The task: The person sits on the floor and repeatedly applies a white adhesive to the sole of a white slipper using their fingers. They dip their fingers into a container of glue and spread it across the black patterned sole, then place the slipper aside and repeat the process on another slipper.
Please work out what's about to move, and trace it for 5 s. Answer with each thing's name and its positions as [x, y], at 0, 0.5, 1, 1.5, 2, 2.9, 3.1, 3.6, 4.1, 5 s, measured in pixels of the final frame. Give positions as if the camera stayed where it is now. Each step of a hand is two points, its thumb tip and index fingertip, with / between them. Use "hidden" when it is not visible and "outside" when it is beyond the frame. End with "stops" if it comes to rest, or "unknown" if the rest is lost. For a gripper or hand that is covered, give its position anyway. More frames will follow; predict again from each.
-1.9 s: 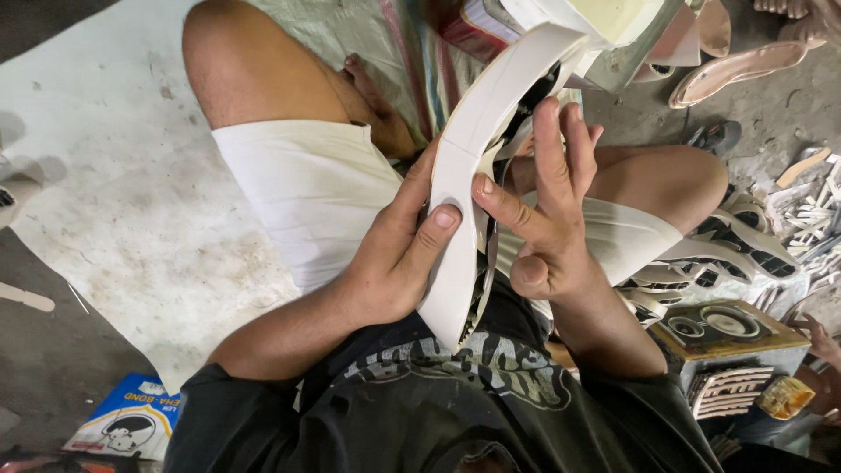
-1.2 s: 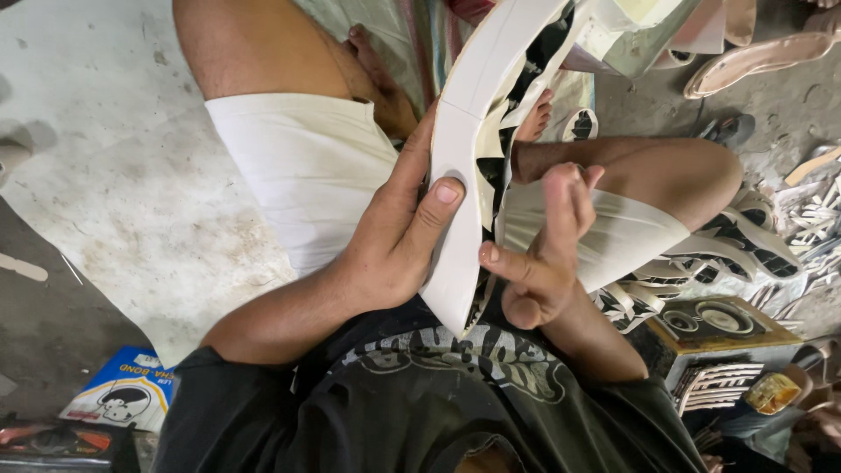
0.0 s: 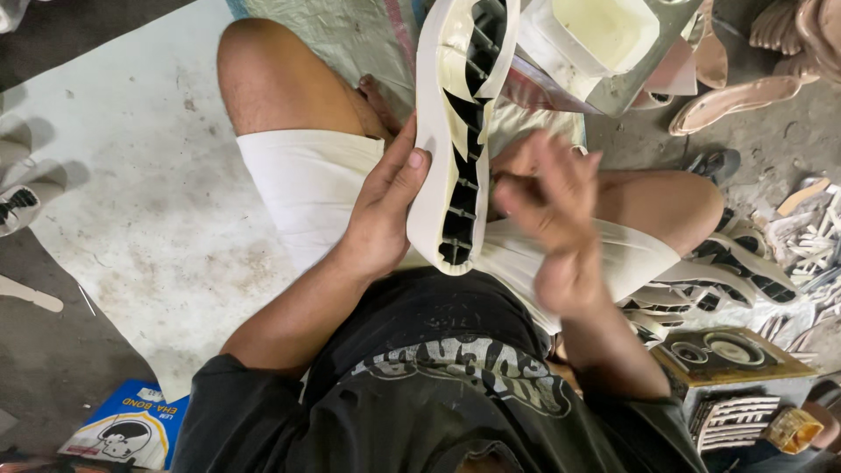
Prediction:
white wedge slipper with black ribbed sole: [463, 125] [478, 139] [485, 146] [480, 146] [406, 99] [470, 169] [466, 172] [466, 181] [473, 212] [434, 184]
left hand: [420, 154]/[432, 112] [435, 167]/[443, 119] [440, 167]/[454, 122] [431, 166]/[455, 132] [415, 164]/[400, 111] [436, 193]/[444, 102] [446, 210]/[447, 117] [439, 212]/[456, 124] [437, 210]/[461, 129] [425, 131]/[462, 152]
right hand: [577, 242]/[504, 192] [503, 331]/[453, 249] [508, 324]/[460, 237] [496, 346]/[443, 281] [625, 45]/[596, 38] [574, 288]/[527, 151] [548, 276]/[511, 139] [497, 279]/[470, 178] [520, 313]/[466, 199] [621, 64]/[604, 47]

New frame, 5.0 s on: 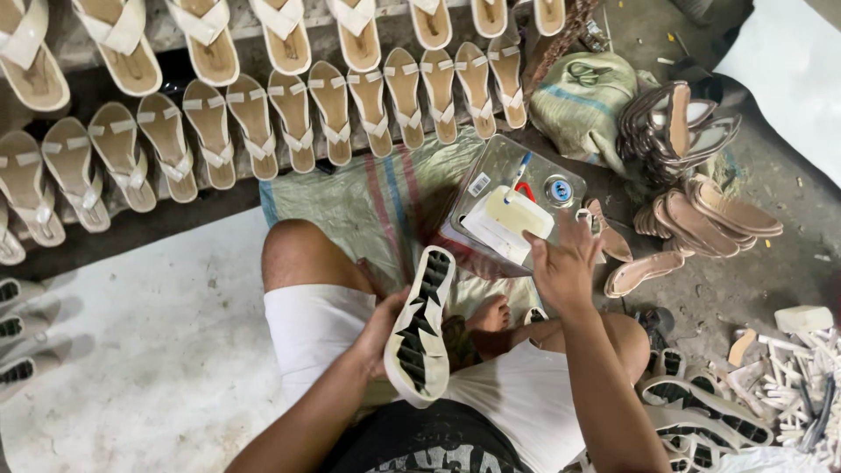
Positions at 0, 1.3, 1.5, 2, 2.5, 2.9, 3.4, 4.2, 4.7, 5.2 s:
white wedge slipper with black ribbed sole: [420, 326] [458, 322] [458, 329] [456, 315] [458, 314] [427, 312] [432, 287] [455, 289] [457, 282] [427, 273]
left hand: [412, 288]/[440, 301] [433, 295]/[448, 268] [435, 301]/[446, 272] [430, 301]/[436, 268] [433, 299]/[435, 266] [401, 288]/[431, 290] [395, 291]/[419, 266] [416, 304]/[426, 269] [416, 298]/[426, 268] [382, 282]/[431, 276]
right hand: [534, 242]/[523, 234] [514, 319]/[473, 281] [511, 315]/[481, 266] [482, 365]/[449, 309] [473, 376]/[447, 313] [531, 226]/[513, 221] [537, 248]/[524, 261] [471, 335]/[453, 279] [490, 404]/[443, 355] [523, 224]/[513, 223]

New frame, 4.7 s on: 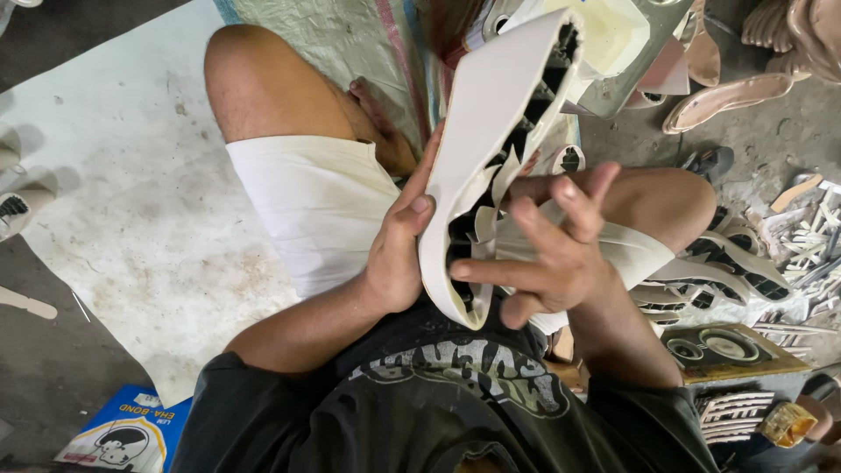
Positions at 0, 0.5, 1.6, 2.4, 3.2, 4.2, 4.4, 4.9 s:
white wedge slipper with black ribbed sole: [490, 164] [446, 136] [495, 145] [507, 152] [460, 159] [405, 83] [413, 91] [442, 95]
left hand: [427, 197]/[444, 131] [379, 151]/[452, 140] [419, 172]/[464, 121] [424, 165]/[476, 129] [397, 160]/[465, 148] [353, 136]/[361, 76] [358, 153]/[363, 82] [376, 166]/[396, 92]
right hand: [518, 329]/[462, 263] [611, 50]/[589, 43] [486, 309]/[438, 233] [488, 361]/[439, 276] [622, 271]/[602, 179] [539, 237]/[501, 176] [478, 267]/[460, 185] [493, 274]/[471, 164]

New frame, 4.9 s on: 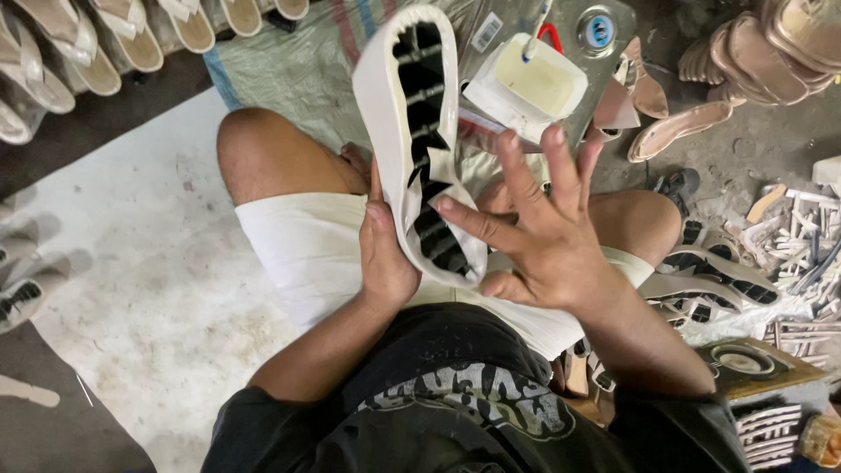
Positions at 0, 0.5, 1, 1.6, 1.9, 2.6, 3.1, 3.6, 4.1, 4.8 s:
white wedge slipper with black ribbed sole: [420, 147] [434, 166] [431, 182] [436, 120] [371, 114] [280, 137] [292, 159] [295, 152] [307, 146] [312, 157]
left hand: [369, 207]/[384, 148] [377, 209]/[397, 155] [368, 168]/[445, 174] [463, 228]/[450, 168] [456, 200]/[398, 155] [366, 217]/[285, 173] [208, 198]/[173, 139] [263, 187]/[187, 148] [302, 192]/[181, 149] [263, 182]/[195, 138]
right hand: [477, 289]/[449, 199] [471, 276]/[448, 161] [595, 205]/[724, 86] [554, 193]/[606, 83] [485, 191]/[532, 81] [402, 204]/[438, 73] [401, 201]/[453, 79] [406, 205]/[448, 87] [419, 204]/[456, 92] [414, 217]/[456, 99]

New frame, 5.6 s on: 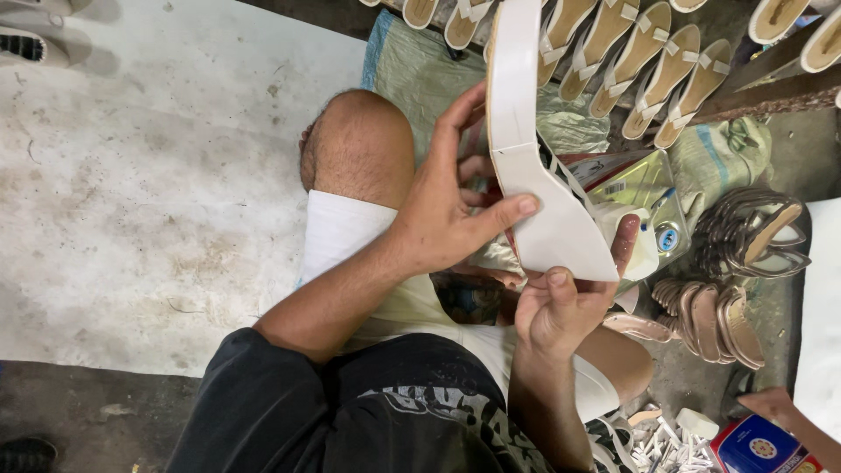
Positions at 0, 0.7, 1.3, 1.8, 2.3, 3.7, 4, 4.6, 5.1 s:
white wedge slipper with black ribbed sole: [536, 164] [533, 156] [531, 166] [523, 164] [395, 134] outside outside stops
left hand: [517, 200]/[475, 102] [522, 249]/[490, 146] [512, 267]/[493, 164] [508, 261]/[483, 166] [478, 293]/[428, 194] outside [151, 117]/[132, 114] [510, 428]/[547, 362] [481, 373]/[495, 347]
right hand: [558, 275]/[630, 222] [555, 262]/[644, 211] [549, 292]/[668, 244] [532, 286]/[672, 260] [474, 268]/[584, 224] [312, 156]/[289, 164] [466, 192]/[517, 166] [611, 308]/[695, 318] [642, 448]/outside

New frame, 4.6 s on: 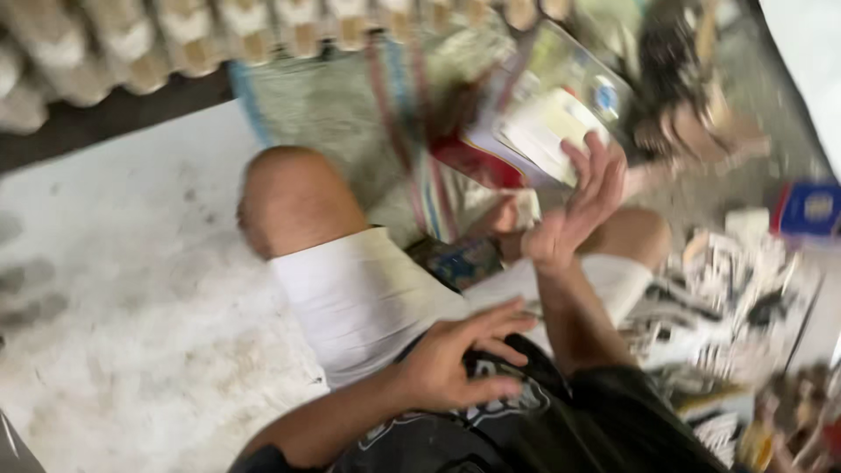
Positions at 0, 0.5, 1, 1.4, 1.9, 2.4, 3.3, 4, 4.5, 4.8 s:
white wedge slipper with black ribbed sole: hidden hidden [517, 293] [559, 292] [696, 377] [512, 342] [528, 335] [545, 355] [520, 339] [509, 326]
left hand: [511, 377]/[507, 300] [485, 331]/[486, 299] [464, 322]/[450, 291] [500, 309]/[488, 279] [711, 382]/[685, 329] [507, 287]/[525, 310] [500, 293]/[528, 294] [529, 315]/[538, 307] [497, 298]/[514, 296] [484, 289]/[519, 296]
right hand: [541, 210]/[622, 167] [701, 286]/[756, 302] [528, 292]/[565, 292] [540, 318]/[584, 314] [761, 433]/[782, 416] [643, 224]/[646, 196] [625, 309]/[584, 258] [601, 327]/[572, 263] [625, 204]/[597, 187] [613, 200]/[591, 194]

